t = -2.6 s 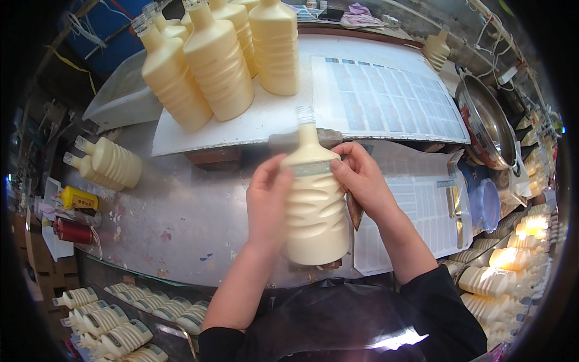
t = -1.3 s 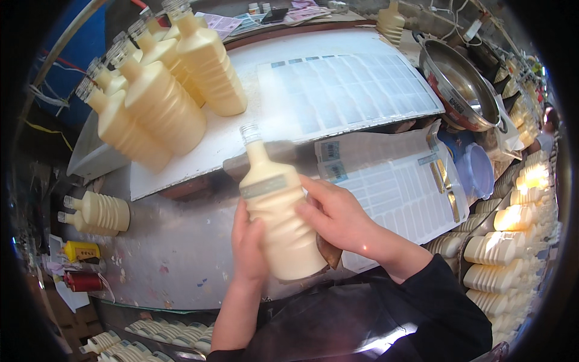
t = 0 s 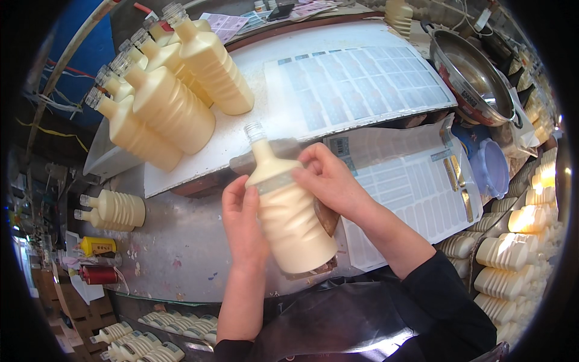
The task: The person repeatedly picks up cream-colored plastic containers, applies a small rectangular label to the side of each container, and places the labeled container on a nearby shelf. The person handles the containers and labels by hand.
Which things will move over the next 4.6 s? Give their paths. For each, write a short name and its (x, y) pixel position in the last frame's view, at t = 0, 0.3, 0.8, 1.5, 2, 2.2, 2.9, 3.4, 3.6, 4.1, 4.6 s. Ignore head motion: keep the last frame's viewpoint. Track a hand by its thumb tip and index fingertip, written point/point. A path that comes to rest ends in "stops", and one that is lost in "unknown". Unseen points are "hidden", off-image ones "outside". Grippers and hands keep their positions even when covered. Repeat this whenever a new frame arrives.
brown scraper card: (327, 217) (340, 231) (340, 237) (344, 228) (339, 209) (336, 212) (337, 211) (329, 214) stops
left hand: (251, 188)/(248, 177) (274, 216)/(238, 187) (287, 217)/(250, 189) (298, 213)/(255, 185) (251, 188)/(255, 177) (256, 185)/(256, 176) (246, 186)/(250, 174) (252, 187)/(252, 175) (252, 187)/(251, 175) (242, 187)/(250, 173) (250, 187)/(251, 174)
right hand: (291, 172)/(300, 165) (315, 181)/(304, 166) (317, 189)/(303, 167) (323, 185)/(311, 165) (304, 165)/(299, 158) (300, 169)/(300, 160) (305, 164)/(294, 159) (296, 169)/(292, 163) (295, 169)/(292, 163) (300, 165)/(290, 161) (295, 169)/(290, 162)

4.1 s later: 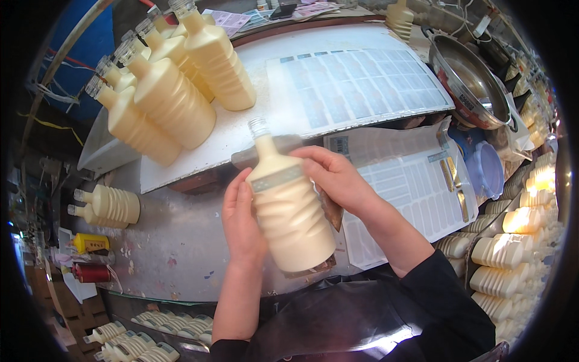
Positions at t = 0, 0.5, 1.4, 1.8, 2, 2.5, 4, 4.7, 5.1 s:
brown scraper card: (331, 210) (328, 211) (306, 138) (247, 145) (264, 139) (289, 144) (294, 132) (362, 158) (364, 187)
left hand: (242, 183)/(250, 170) (251, 183)/(251, 171) (261, 188)/(254, 174) (296, 196)/(256, 173) (300, 197)/(260, 175) (279, 177)/(258, 171) (307, 218)/(257, 177) (290, 227)/(247, 194) (291, 243)/(252, 213)
right hand: (302, 162)/(290, 158) (296, 166)/(290, 159) (313, 135)/(310, 113) (261, 154)/(257, 130) (264, 155)/(260, 125) (300, 142)/(289, 119) (303, 140)/(300, 116) (363, 151)/(356, 145) (365, 198)/(356, 183)

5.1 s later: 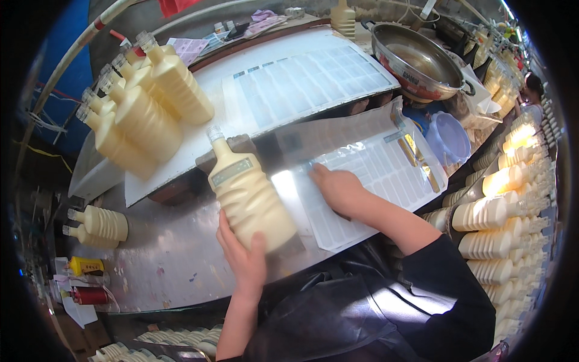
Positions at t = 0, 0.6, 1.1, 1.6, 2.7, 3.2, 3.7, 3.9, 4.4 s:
brown scraper card: (319, 174) (324, 221) (327, 266) hidden (312, 252) stops
small blue rectangular label: (308, 168) (342, 227) (287, 229) (264, 232) stops
left hand: (258, 233)/(220, 211) (253, 238)/(229, 220) (252, 243)/(235, 227) (254, 225)/(228, 209) (259, 239)/(228, 215) stops
right hand: (328, 187)/(318, 175) (355, 252)/(345, 239) (302, 234)/(300, 230) (285, 258)/(279, 253) (277, 225)/(286, 199) (279, 223)/(286, 199) (276, 229)/(287, 198) stops

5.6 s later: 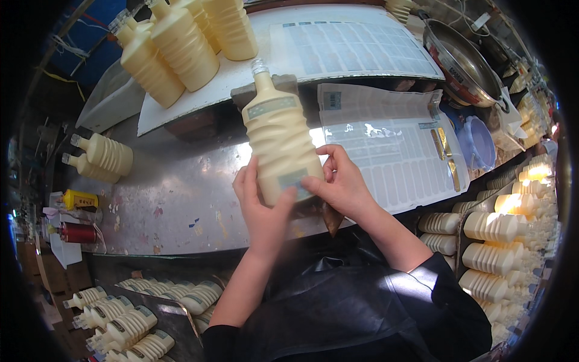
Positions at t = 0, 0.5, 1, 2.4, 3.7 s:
brown scraper card: (332, 218) (309, 148) (312, 182) (329, 165) (294, 187)
left hand: (292, 188)/(254, 157) (293, 194)/(250, 158) (278, 180)/(251, 157) (257, 177)/(256, 161) (249, 172)/(254, 157)
right hand: (305, 178)/(317, 155) (317, 161)/(309, 146) (319, 184)/(326, 164) (319, 170)/(327, 158) (298, 193)/(297, 183)

